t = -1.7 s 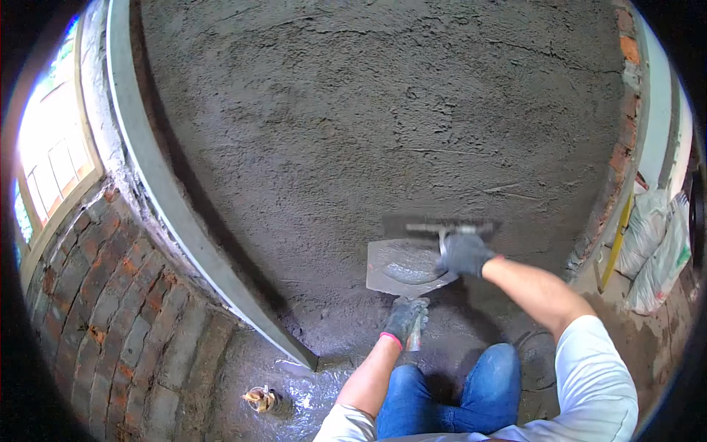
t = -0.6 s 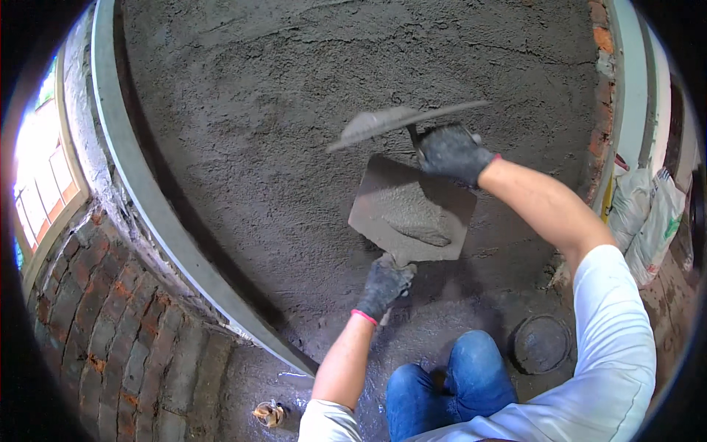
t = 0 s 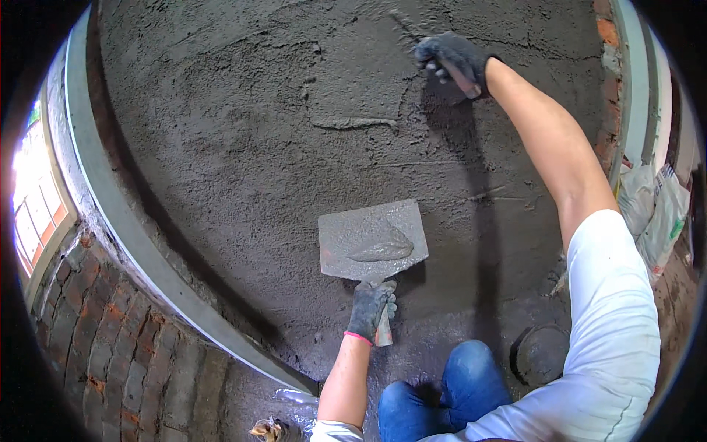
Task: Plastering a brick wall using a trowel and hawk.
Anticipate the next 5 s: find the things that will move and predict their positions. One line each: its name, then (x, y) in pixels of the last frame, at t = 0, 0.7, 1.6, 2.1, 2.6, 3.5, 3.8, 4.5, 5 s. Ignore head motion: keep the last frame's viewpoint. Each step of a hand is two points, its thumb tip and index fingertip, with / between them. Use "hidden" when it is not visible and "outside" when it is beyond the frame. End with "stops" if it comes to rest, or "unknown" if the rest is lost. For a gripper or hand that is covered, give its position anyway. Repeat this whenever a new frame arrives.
rectangular steel plastering trowel: (425, 46) (427, 53) (419, 231) (395, 163) (316, 33) (370, 137) (410, 181) (454, 65) (523, 180)
gray plastering hawk with red mark: (372, 240) (390, 249) (358, 224) (348, 207) (346, 218) (355, 249) (368, 256) (408, 257) (410, 271)
left hand: (391, 286)/(391, 283) (408, 292)/(408, 291) (390, 283)/(391, 282) (368, 265)/(363, 263) (359, 266)/(363, 264) (373, 293)/(369, 292) (383, 298)/(380, 295) (424, 301)/(420, 299) (424, 317)/(421, 323)
right hand: (420, 51)/(426, 62) (436, 77)/(439, 83) (450, 261)/(438, 236) (420, 192)/(425, 184) (320, 54)/(326, 55) (398, 156)/(402, 158) (428, 207)/(422, 205) (452, 80)/(451, 90) (524, 210)/(526, 219)

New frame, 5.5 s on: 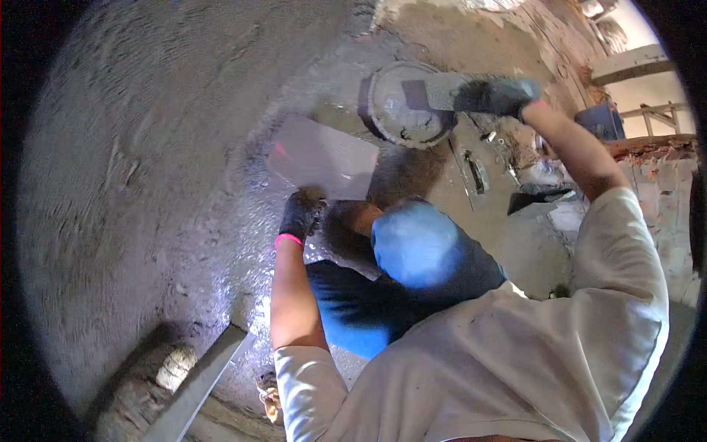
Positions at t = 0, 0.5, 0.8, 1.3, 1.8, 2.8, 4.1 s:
rectangular steel plastering trowel: (455, 93) (435, 88) (409, 115) (404, 87) (202, 18) hidden hidden
gray plastering hawk with red mark: (323, 159) (394, 156) (376, 154) (338, 169) (196, 214) hidden hidden
left hand: (330, 198)/(328, 192) (373, 198)/(372, 187) (370, 189)/(363, 167) (346, 227)/(338, 231) (300, 258)/(322, 262) unknown
right hand: (468, 105)/(466, 106) (434, 101)/(435, 97) (425, 118)/(420, 109) (427, 84)/(436, 94) (286, 98)/(304, 54) unknown

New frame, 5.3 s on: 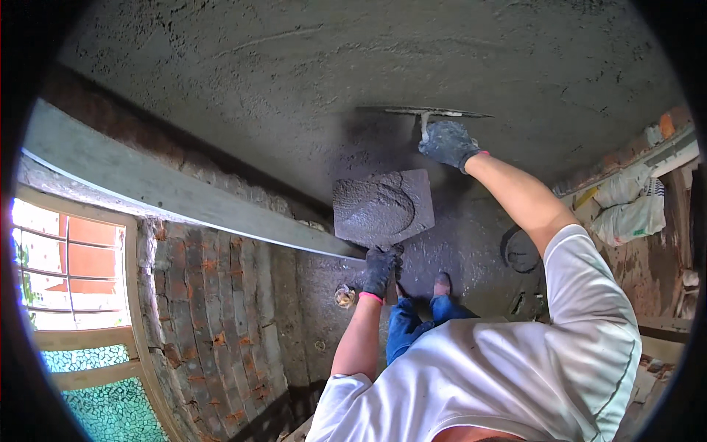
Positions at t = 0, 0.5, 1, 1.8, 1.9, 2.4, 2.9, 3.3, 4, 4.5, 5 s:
rectangular steel plastering trowel: (426, 113) (466, 47) (456, 137) (413, 111) (398, 107) (330, 96) (367, 20) (336, 120) (366, 91) (359, 135) (315, 123)
gray plastering hawk with red mark: (382, 207) (411, 178) (401, 159) (349, 133) (345, 142) (349, 194) (330, 169) (347, 197) (319, 177) (339, 163) (363, 197)
left hand: (401, 246)/(397, 251) (430, 224)/(421, 230) (434, 210)/(428, 208) (362, 198)/(359, 195) (346, 208)/(340, 203) (359, 240)/(359, 240) (343, 213)/(343, 217) (362, 239)/(360, 244) (343, 220)/(339, 222) (365, 214)/(364, 217) (358, 252)/(358, 249)
right hand: (426, 143)/(433, 136) (475, 89)/(475, 72) (476, 183)/(481, 174) (437, 161)/(444, 141) (420, 154)/(422, 128) (324, 131)/(337, 124) (373, 80)/(380, 71) (344, 138)/(348, 128) (379, 130)/(387, 122) (364, 195)/(370, 176) (319, 145)/(323, 132)

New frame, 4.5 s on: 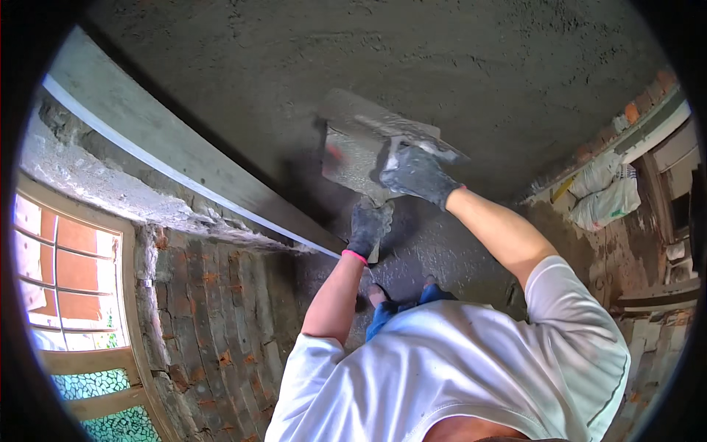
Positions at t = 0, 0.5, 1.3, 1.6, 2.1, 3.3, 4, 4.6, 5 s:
rectangular steel plastering trowel: (392, 130) (354, 118) (328, 13) (329, 88) (399, 53) (438, 100) (407, 86) (470, 140) (445, 112)
gray plastering hawk with red mark: (362, 160) (381, 193) (337, 177) (359, 185) (375, 197) (379, 200) (394, 180) (385, 124) (395, 142)
left hand: (388, 205)/(387, 209) (380, 245)/(378, 242) (352, 214)/(350, 217) (369, 228)/(365, 231) (382, 240)/(380, 239) (389, 244)/(388, 242) (407, 222)/(403, 219) (416, 172)/(412, 178) (429, 185)/(428, 182)
right hand: (398, 182)/(401, 166) (359, 137)/(360, 127) (329, 62)/(334, 62) (339, 111)/(349, 97) (408, 94)/(407, 87) (429, 128)/(437, 123) (418, 118)/(427, 116) (491, 164)/(494, 156) (468, 155)/(466, 148)

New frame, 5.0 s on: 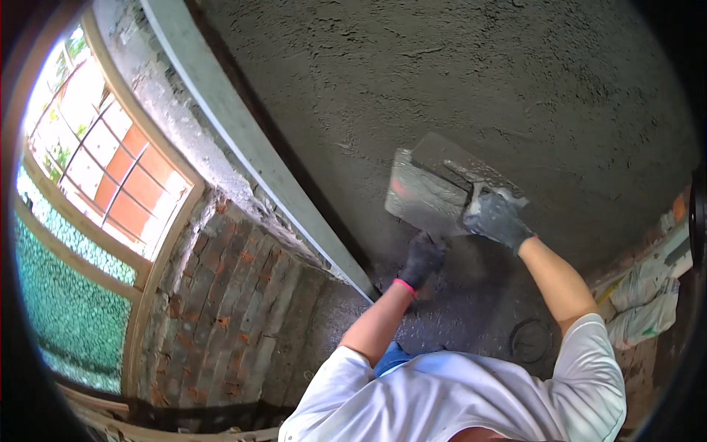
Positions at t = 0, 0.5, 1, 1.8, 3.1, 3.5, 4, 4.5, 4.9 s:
rectangular steel plastering trowel: (466, 177) (482, 154) (450, 90) (452, 126) (539, 344) (533, 406) (549, 347) (528, 351) (542, 354)
gray plastering hawk with red mark: (425, 197) (423, 216) (407, 206) (393, 204) (466, 255) (470, 329) (488, 355) (495, 355) (504, 347)
left hand: (443, 242)/(444, 240) (398, 255)/(393, 251) (401, 251)/(400, 247) (391, 246)/(391, 249) (444, 300)/(445, 304) (455, 346)/(452, 345) (471, 362)/(468, 357) (480, 358)/(476, 355) (484, 356)/(480, 354)
right hand: (478, 220)/(479, 214) (480, 171)/(482, 156) (459, 123)/(463, 109) (459, 148)/(469, 151) (527, 369)/(526, 359) (527, 408)/(530, 396) (540, 350)/(544, 344) (520, 357)/(522, 357) (530, 366)/(531, 370)

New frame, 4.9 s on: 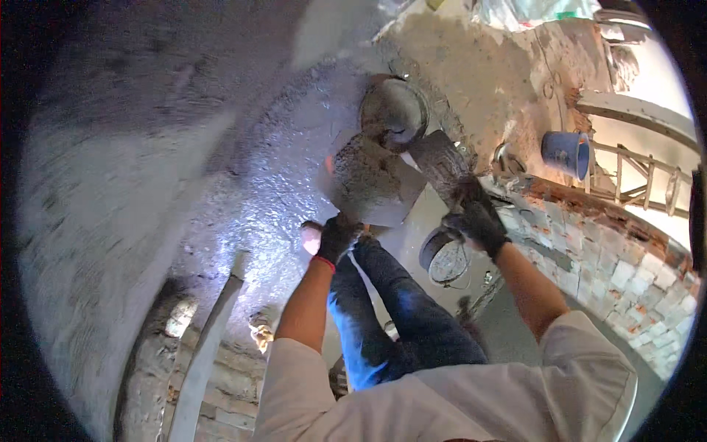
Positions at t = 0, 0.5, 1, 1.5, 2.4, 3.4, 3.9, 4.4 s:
rectangular steel plastering trowel: (447, 171) (523, 285) hidden hidden hidden hidden hidden hidden
gray plastering hawk with red mark: (371, 180) (316, 227) hidden hidden outside hidden hidden hidden
left hand: (361, 227)/(353, 225) (370, 312)/(373, 307) outside unknown
right hand: (445, 216)/(451, 212) (494, 340)/(494, 314) unknown

